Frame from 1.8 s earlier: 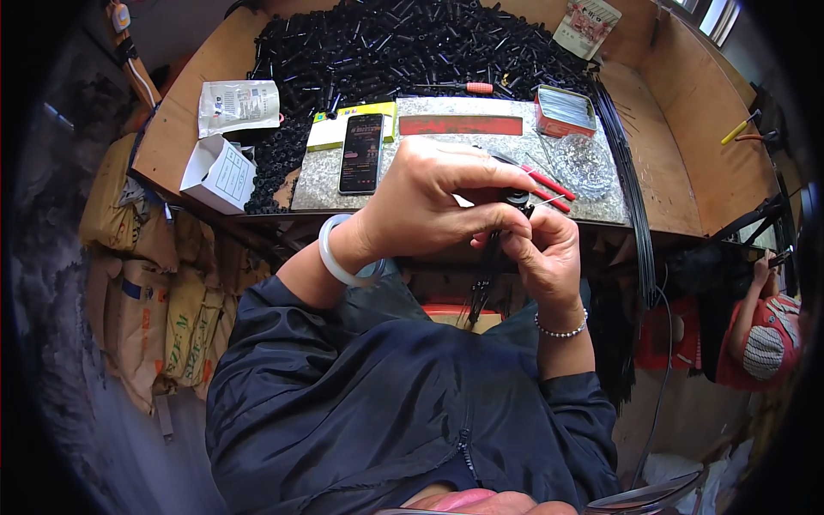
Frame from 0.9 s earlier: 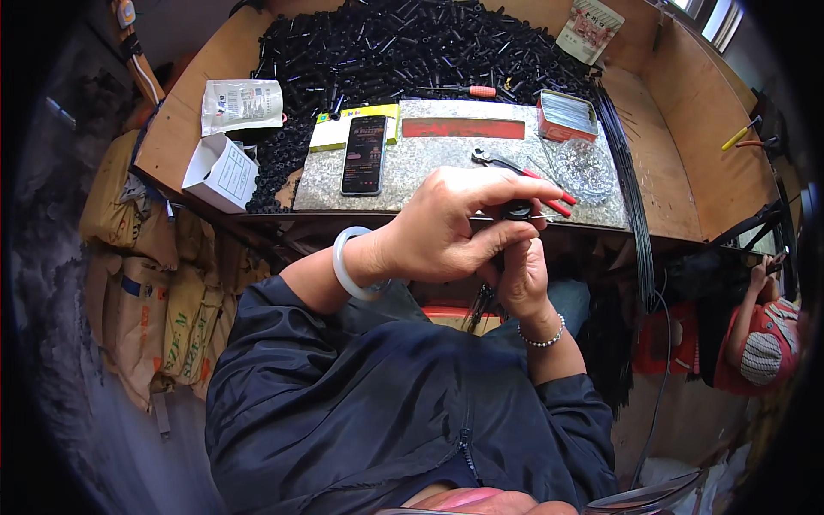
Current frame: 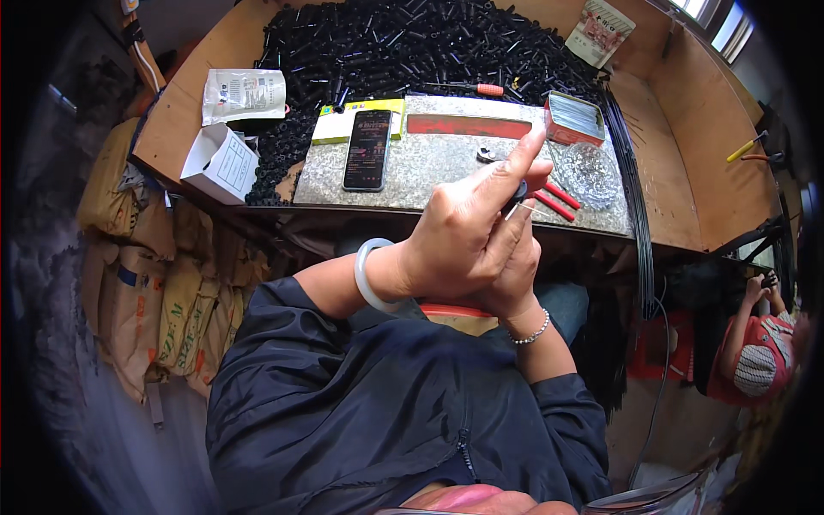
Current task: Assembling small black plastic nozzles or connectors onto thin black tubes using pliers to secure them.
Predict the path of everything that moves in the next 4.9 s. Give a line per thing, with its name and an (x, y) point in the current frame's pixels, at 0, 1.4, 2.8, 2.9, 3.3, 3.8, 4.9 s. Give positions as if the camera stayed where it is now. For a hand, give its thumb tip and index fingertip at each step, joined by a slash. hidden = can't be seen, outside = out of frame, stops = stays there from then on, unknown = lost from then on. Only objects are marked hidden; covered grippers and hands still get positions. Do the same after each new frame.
black rib assembly with plastic connector: (516, 197) (458, 208) (450, 213) (451, 214) (460, 219) (464, 221) (452, 226)
red-handled pliers: (546, 192) (517, 173) (504, 281) (508, 263) (516, 265) (511, 267) (584, 165)
thin silver binding wire: (530, 209) (486, 219) (467, 223) (476, 223) (481, 229) hidden hidden
left hand: (531, 208)/(538, 136) (492, 198)/(508, 190) (483, 200)/(501, 187) (482, 203)/(498, 186) (492, 213)/(509, 197) (492, 214)/(508, 198) (488, 213)/(500, 199)
right hand: (487, 225)/(492, 207) (537, 196)/(549, 188) (515, 362)/(507, 313) (524, 315)/(524, 271) (528, 317)/(527, 273) (530, 306)/(516, 260) (599, 187)/(608, 184)

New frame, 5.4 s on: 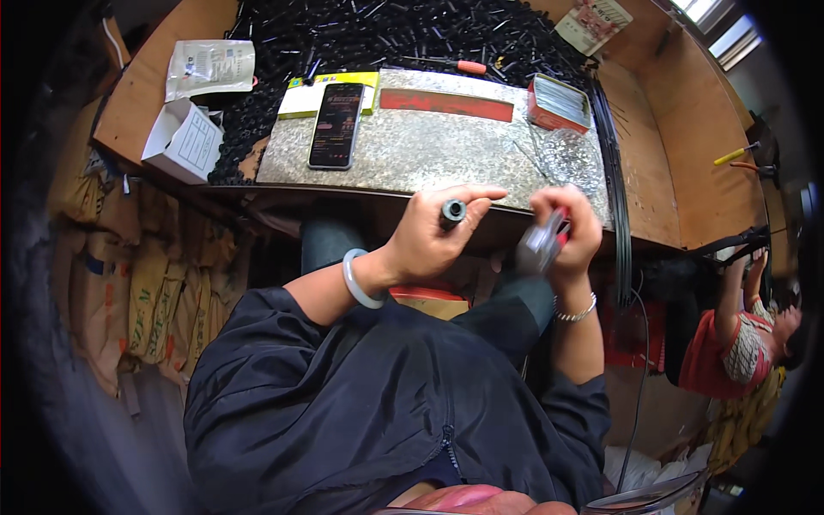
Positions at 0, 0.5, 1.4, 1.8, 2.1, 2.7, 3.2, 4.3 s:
black rib assembly with plastic connector: (452, 214) (463, 229) (462, 227) (463, 224) (464, 223) (460, 216) (434, 174) (444, 164)
red-handled pliers: (546, 239) (474, 308) (470, 317) (476, 313) (479, 315) (531, 252) (505, 240) (524, 221)
left hand: (487, 206)/(501, 194) (505, 246)/(508, 205) (502, 233)/(511, 202) (494, 213)/(512, 201) (497, 214)/(513, 202) (501, 230)/(506, 182) (467, 161)/(489, 149) (472, 154)/(487, 147)
right hand: (533, 200)/(545, 196) (468, 240)/(488, 229) (459, 244)/(486, 233) (460, 237)/(486, 228) (461, 238)/(487, 229) (466, 223)/(489, 197) (512, 276)/(497, 241) (527, 258)/(541, 242)

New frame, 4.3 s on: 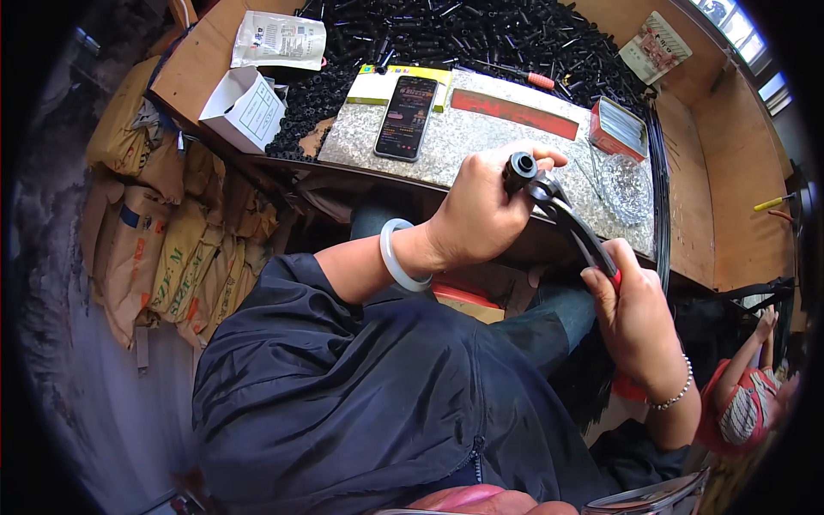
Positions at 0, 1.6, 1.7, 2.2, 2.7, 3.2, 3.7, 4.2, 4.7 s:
red-handled pliers: (583, 238) (581, 201) stops
bundle of thin black ribs: hidden hidden hidden (669, 205) (693, 229) (709, 227) (728, 216) (625, 76) (514, 69)
left hand: (548, 166)/(560, 161) (327, 282)/(311, 258) (342, 259)/(333, 237) (374, 237)/(370, 213) (378, 233)/(378, 210) (379, 230)/(382, 210) (422, 243)/(431, 219) (625, 161)/(584, 29) (538, 47)/(542, 39)
right hand: (582, 274)/(596, 261) (672, 234)/(686, 233) (680, 239)/(686, 248) (672, 231)/(676, 239) (691, 241)/(694, 250) (707, 234)/(706, 245) (724, 211)/(717, 211) (648, 229)/(650, 183) (580, 287)/(565, 264)

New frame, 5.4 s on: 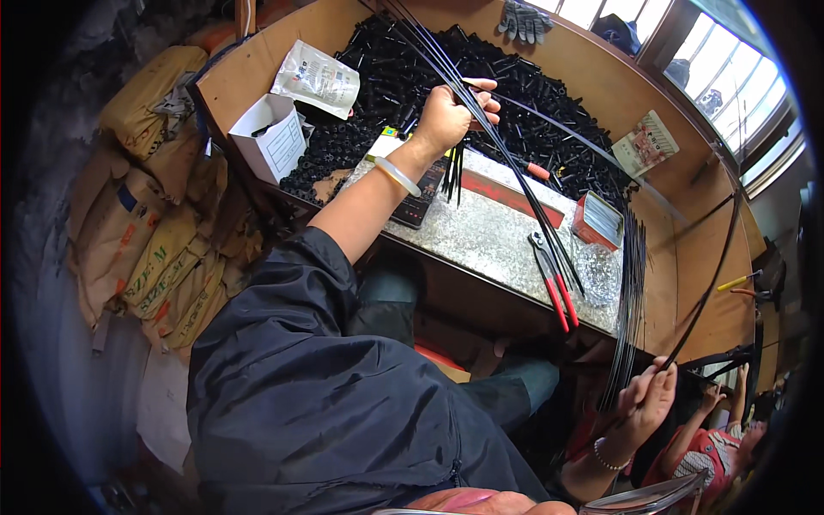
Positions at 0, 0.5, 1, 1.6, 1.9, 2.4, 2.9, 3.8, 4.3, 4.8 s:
bundle of thin black ribs: (483, 122) (534, 164) (531, 201) (518, 176) (504, 160) (474, 137) (550, 232) (534, 252) (512, 279) (492, 282)
single thin black rib: hidden hidden hidden hidden (575, 273) (721, 258) hidden hidden hidden hidden
left hand: (488, 93)/(494, 85) (558, 176)/(568, 121) (563, 215)/(566, 199) (537, 176)/(545, 139) (513, 131)/(523, 116) (449, 74)/(466, 62) (574, 233)/(581, 222) (511, 180)/(522, 172) (507, 298)/(523, 289) (492, 298)/(526, 306)
right hand: (665, 377)/(662, 359) (618, 308)/(615, 292) (579, 291)/(566, 277) (551, 334)/(540, 318) (586, 360)/(578, 346) (714, 274)/(713, 258) (626, 306)/(626, 298) (515, 331)/(509, 328) (487, 322)/(492, 314) (602, 219)/(604, 218)

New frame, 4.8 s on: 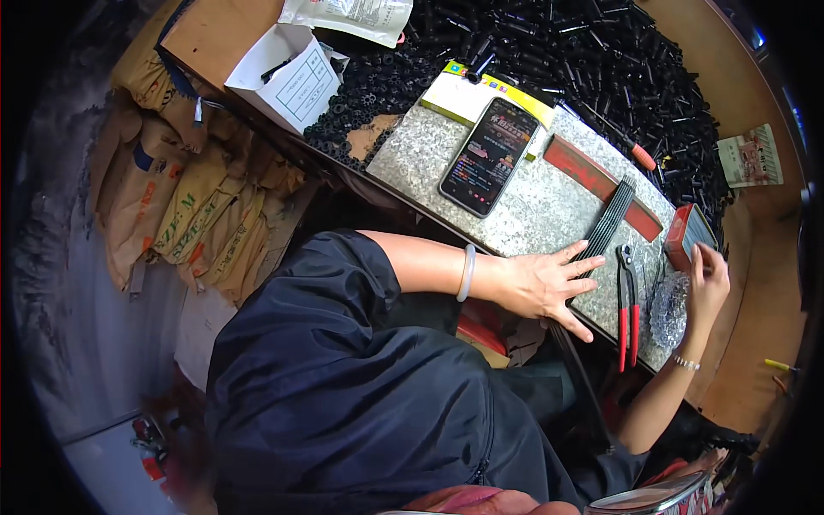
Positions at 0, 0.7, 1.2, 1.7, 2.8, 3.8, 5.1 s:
thin silver wire: hidden hidden (670, 192) (688, 205) (626, 188) (618, 181) (631, 195)
right hand: (701, 250)/(702, 248) (699, 222)/(701, 219) (684, 201)/(682, 195) (693, 212)/(693, 209) (636, 194)/(636, 196) (632, 191)/(632, 180) (649, 196)/(648, 198)

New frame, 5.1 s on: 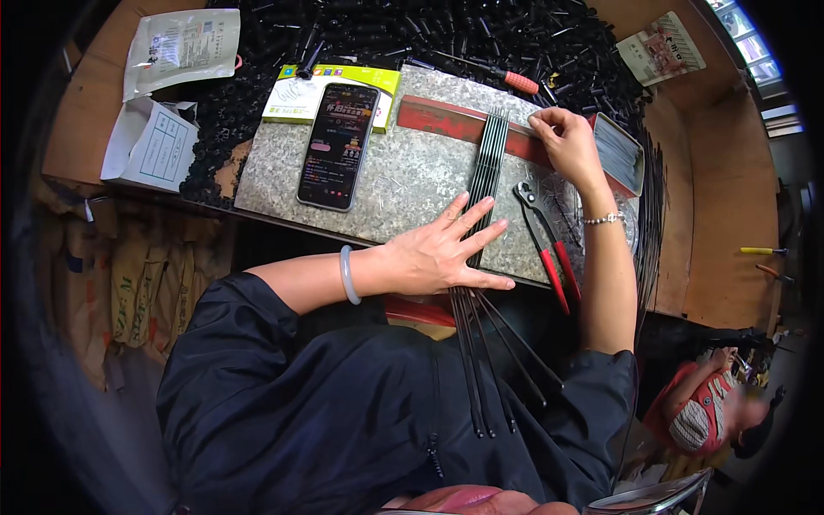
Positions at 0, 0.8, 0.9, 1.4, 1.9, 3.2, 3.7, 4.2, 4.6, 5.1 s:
bundle of thin black ribs: (467, 270) (466, 271) (466, 271) (466, 272) (468, 272) (496, 298) (494, 309) (488, 307) stops
thin silver wire: (515, 125) (506, 122) (504, 121) (500, 121) (494, 115) hidden hidden hidden hidden hidden
thin silver wire: hidden hidden hidden hidden hidden (560, 360) (552, 375) (543, 394) (528, 382) (516, 398)
left hand: (464, 265)/(517, 283) (465, 266)/(518, 282) (466, 269)/(519, 281) (463, 274)/(518, 282) (464, 264)/(518, 283) (520, 355)/(543, 336) (517, 363)/(537, 347) (513, 365)/(533, 344) (497, 373)/(530, 342) (504, 368)/(520, 339)
right hand: (535, 119)/(538, 122) (521, 117)/(524, 122) (519, 116)/(522, 119) (514, 116)/(516, 119) (509, 111)/(506, 104) (580, 366)/(590, 373) (569, 376)/(579, 387) (538, 389)/(552, 394) (551, 387)/(554, 395) (530, 398)/(538, 408)

